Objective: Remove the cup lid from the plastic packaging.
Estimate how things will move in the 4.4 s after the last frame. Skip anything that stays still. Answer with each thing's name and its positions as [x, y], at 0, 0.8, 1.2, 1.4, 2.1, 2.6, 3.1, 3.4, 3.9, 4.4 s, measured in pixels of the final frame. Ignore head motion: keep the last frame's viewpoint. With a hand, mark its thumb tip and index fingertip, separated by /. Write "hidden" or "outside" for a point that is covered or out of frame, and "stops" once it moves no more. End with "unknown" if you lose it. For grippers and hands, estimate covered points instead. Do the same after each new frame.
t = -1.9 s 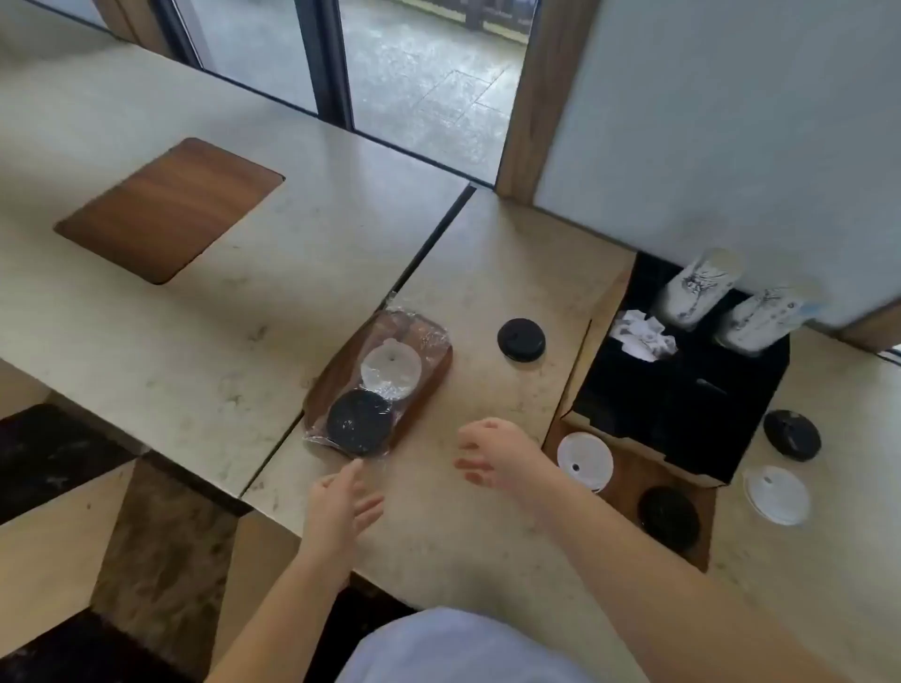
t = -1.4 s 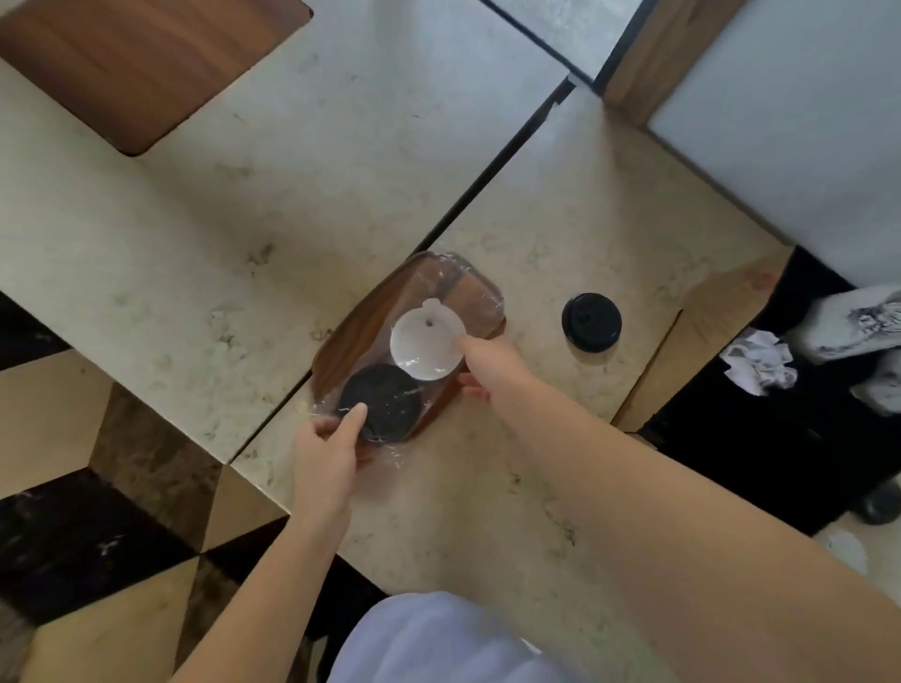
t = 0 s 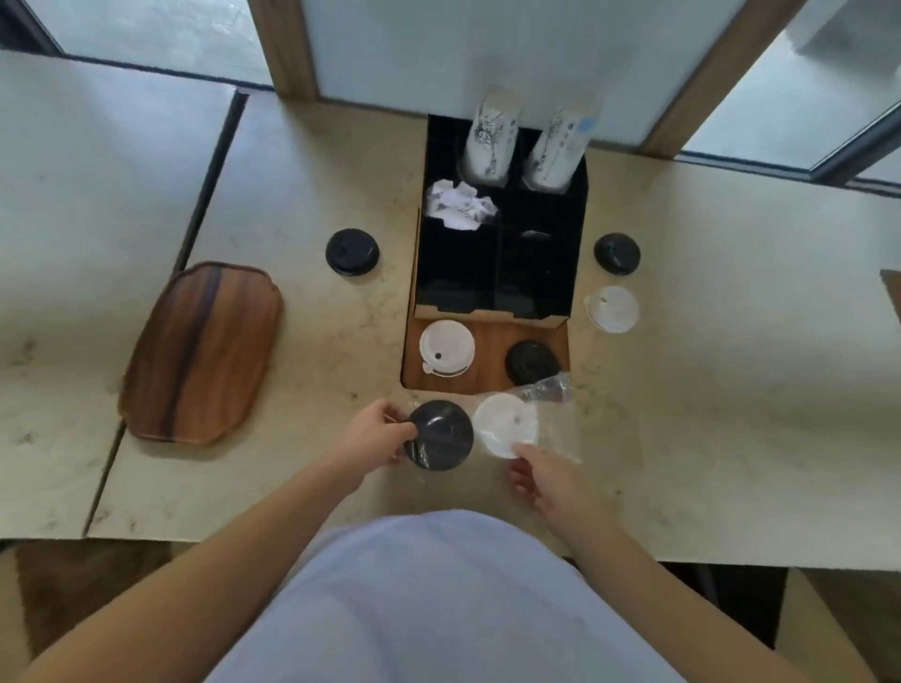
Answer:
clear plastic bag: [496, 427] [508, 427] [516, 426] [524, 430] [529, 442] [525, 444] [526, 444] [525, 442] [509, 446] [496, 449]
stack of white cup lids: [505, 424] [506, 437] [521, 442] [527, 446] [526, 451] [522, 451] [519, 449] [520, 450] [508, 450] [508, 452]
stack of black cup lids: [438, 434] [440, 426] [412, 441] [412, 441] [412, 441] [412, 441] [412, 441] [412, 441] [415, 440] [421, 446]
left hand: [411, 432]/[405, 427] [468, 430]/[465, 388] [514, 465]/[517, 404] [527, 478]/[525, 414] [518, 482]/[524, 419] [514, 479]/[523, 417] [516, 481]/[520, 415] [517, 481]/[522, 416] [501, 478]/[482, 393] [439, 476]/[451, 409]
right hand: [513, 448]/[509, 458] [564, 453]/[570, 458] [561, 434]/[574, 431] [559, 434]/[572, 436] [558, 444]/[569, 450] [577, 443]/[587, 451] [608, 443]/[609, 452] [591, 434]/[590, 417] [577, 456]/[558, 456] [536, 445]/[544, 445]

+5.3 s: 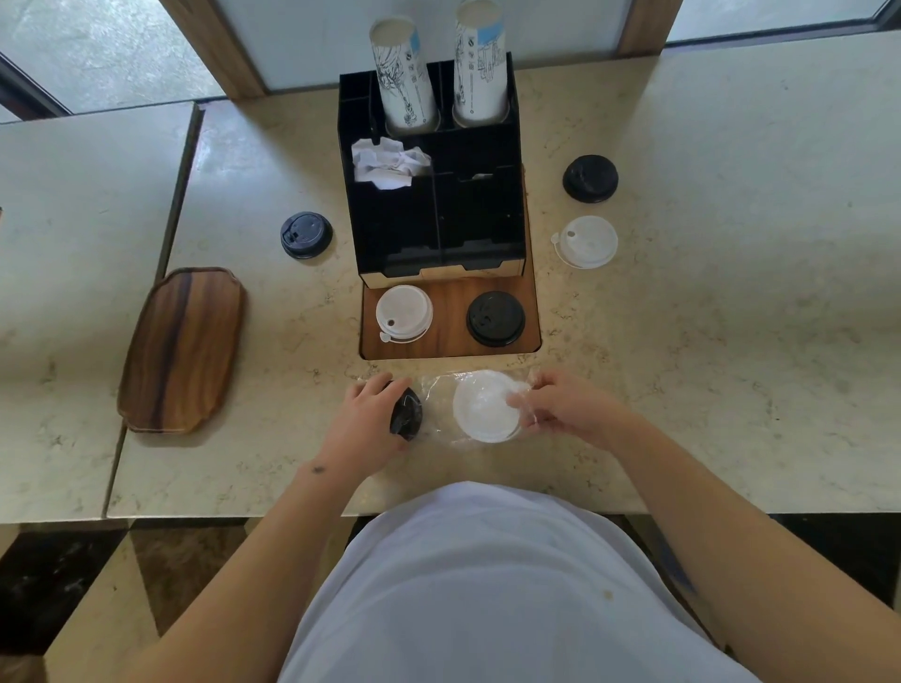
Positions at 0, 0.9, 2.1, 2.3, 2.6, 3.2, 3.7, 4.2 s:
clear plastic bag: [445, 407] [467, 365] [469, 395] [471, 403] [452, 407] [468, 427] [473, 409] [469, 407]
stack of white cup lids: [487, 406] [465, 235] [476, 233] stops
stack of black cup lids: [401, 413] [402, 414] [402, 414] [402, 415] [388, 410] [408, 434] [417, 405] [414, 406]
left hand: [401, 440]/[406, 379] [402, 438]/[403, 375] [401, 441]/[406, 378] [402, 438]/[407, 375] [382, 395]/[347, 362] [381, 429]/[386, 426] [391, 412]/[394, 414] [375, 396]/[386, 406]
right hand: [507, 403]/[526, 399] [464, 256]/[475, 223] [545, 299]/[539, 291] [564, 379]/[555, 370] [548, 402]/[533, 402] [462, 429]/[460, 437] [452, 398]/[455, 397] [433, 398]/[436, 408]

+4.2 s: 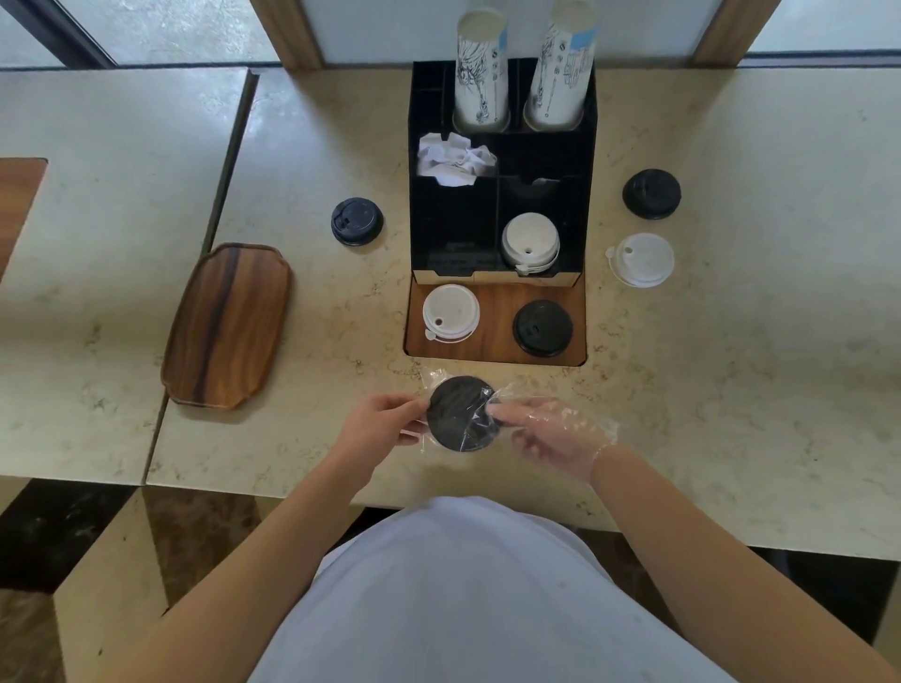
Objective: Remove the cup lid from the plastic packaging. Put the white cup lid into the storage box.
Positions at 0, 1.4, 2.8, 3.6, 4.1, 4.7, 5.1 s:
clear plastic bag: [518, 420] [383, 377] [390, 363] [388, 385] [311, 373] [289, 351] [289, 351]
stack of black cup lids: [463, 413] [471, 277] [448, 241] stops
left hand: [424, 397]/[434, 409] [284, 389]/[286, 394] [289, 380]/[292, 390] [282, 392]/[286, 402] [277, 431]/[270, 429] [351, 427]/[354, 438] [418, 326]/[417, 310]
right hand: [487, 409]/[484, 416] [472, 272]/[481, 261] [463, 258]/[451, 241] [453, 345]/[479, 340] [428, 361]/[433, 370] [471, 366]/[468, 373] [468, 320]/[478, 319]

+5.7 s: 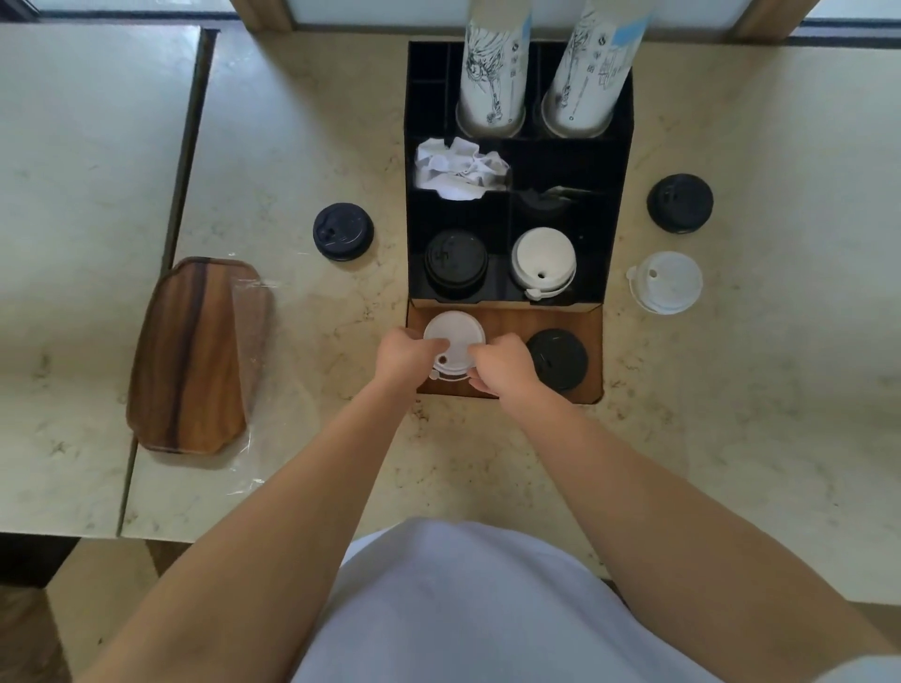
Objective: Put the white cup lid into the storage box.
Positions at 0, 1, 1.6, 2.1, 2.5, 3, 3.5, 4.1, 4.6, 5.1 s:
white cup lids: [453, 344] [536, 394] [558, 375] [540, 402] [544, 435] [550, 472] [543, 448] [554, 363] [537, 257] [542, 246]
white cup lid: [667, 282] [667, 282] [657, 279] [638, 328] [585, 444] [560, 465] [550, 439] [559, 357] [539, 251] [542, 242]
left hand: [447, 341]/[429, 342] [537, 342]/[569, 361] [572, 325]/[578, 351] [541, 350]/[585, 381] [565, 371]/[609, 414] [559, 393]/[613, 444] [554, 395]/[601, 413] [542, 337]/[549, 342] [529, 255]/[525, 249] [531, 272]/[525, 232]
right hand: [473, 353]/[482, 351] [559, 387]/[553, 394] [641, 286]/[684, 241] [621, 344]/[643, 283] [579, 492]/[575, 376] [570, 532]/[546, 421] [560, 504]/[552, 398] [542, 399]/[564, 320] [524, 290]/[554, 225] [530, 281]/[567, 209]

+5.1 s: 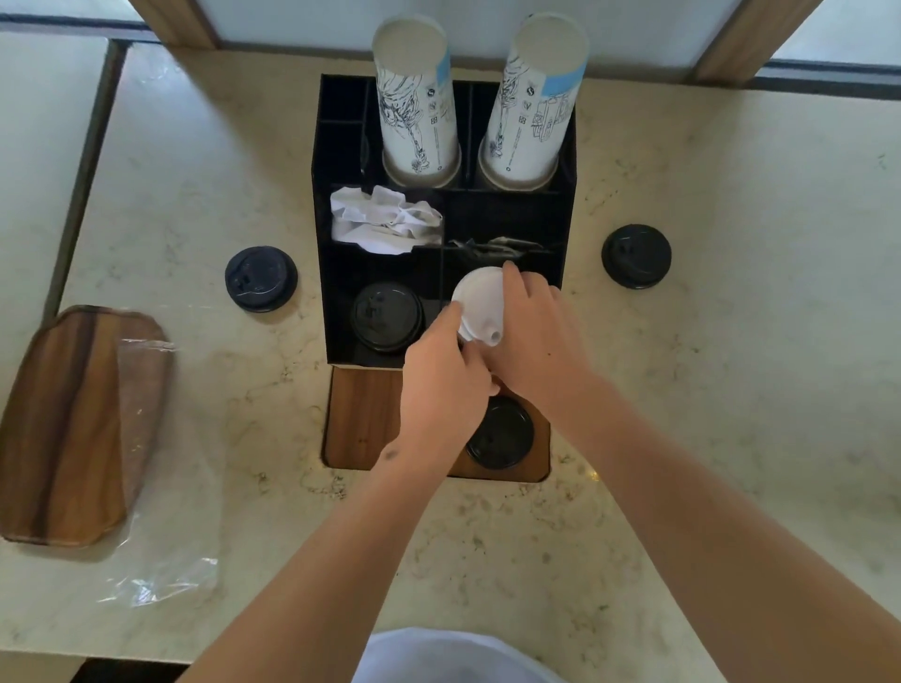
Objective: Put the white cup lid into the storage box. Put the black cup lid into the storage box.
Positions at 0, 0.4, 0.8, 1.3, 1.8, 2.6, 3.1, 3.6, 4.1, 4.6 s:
black cup lids: [500, 431] [500, 431] [500, 431] [500, 431] [500, 431] [496, 434] [504, 462] [491, 381] [505, 384] [475, 483]
black cup lid: [636, 255] [636, 255] [636, 255] [636, 255] [636, 255] [636, 255] [636, 255] [636, 255] [610, 270] [513, 465]
left hand: [464, 343]/[459, 295] [471, 352]/[462, 320] [476, 355]/[450, 304] [479, 348]/[455, 303] [468, 375]/[454, 333] [460, 442]/[457, 425] [506, 402]/[537, 436] [475, 335]/[515, 347] [486, 339]/[527, 349] [496, 428]/[521, 435]
right hand: [470, 345]/[511, 266] [469, 342]/[502, 272] [474, 342]/[501, 274] [472, 334]/[498, 275] [470, 351]/[508, 274] [482, 467]/[512, 401] [507, 511]/[519, 417] [633, 294]/[665, 257] [592, 296]/[634, 252] [504, 522]/[520, 403]

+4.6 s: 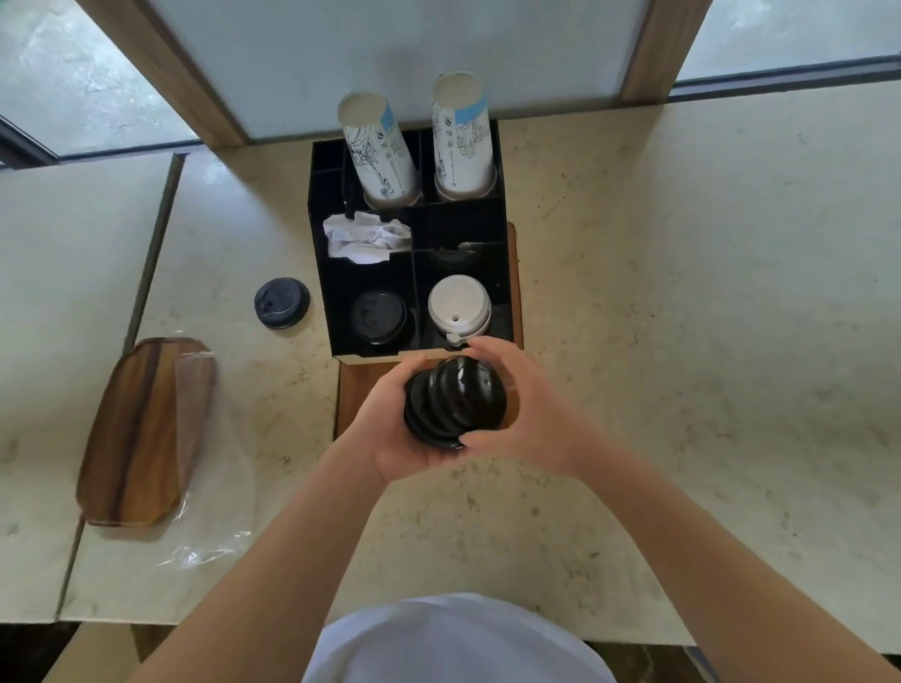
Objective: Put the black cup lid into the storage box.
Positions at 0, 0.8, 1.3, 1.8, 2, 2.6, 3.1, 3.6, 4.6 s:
black cup lids: [438, 408] [408, 478] [311, 475] [252, 460] [236, 425] [219, 408] [221, 414] [223, 409] [189, 367]
black cup lid: [469, 394] [420, 466] [324, 468] [260, 453] [246, 417] [233, 396] [231, 405] [230, 401] [192, 360]
left hand: [448, 362]/[481, 379] [381, 407]/[453, 426] [296, 417]/[351, 428] [237, 389]/[296, 422] [216, 372]/[273, 384] [205, 367]/[254, 380] [195, 369]/[254, 381] [182, 370]/[252, 370] [160, 337]/[199, 328]
right hand: [464, 439]/[468, 343] [427, 523]/[399, 409] [303, 516]/[285, 423] [243, 488]/[217, 427] [206, 440]/[232, 388] [195, 437]/[211, 360] [191, 453]/[202, 368] [192, 448]/[208, 363] [248, 285]/[265, 250]

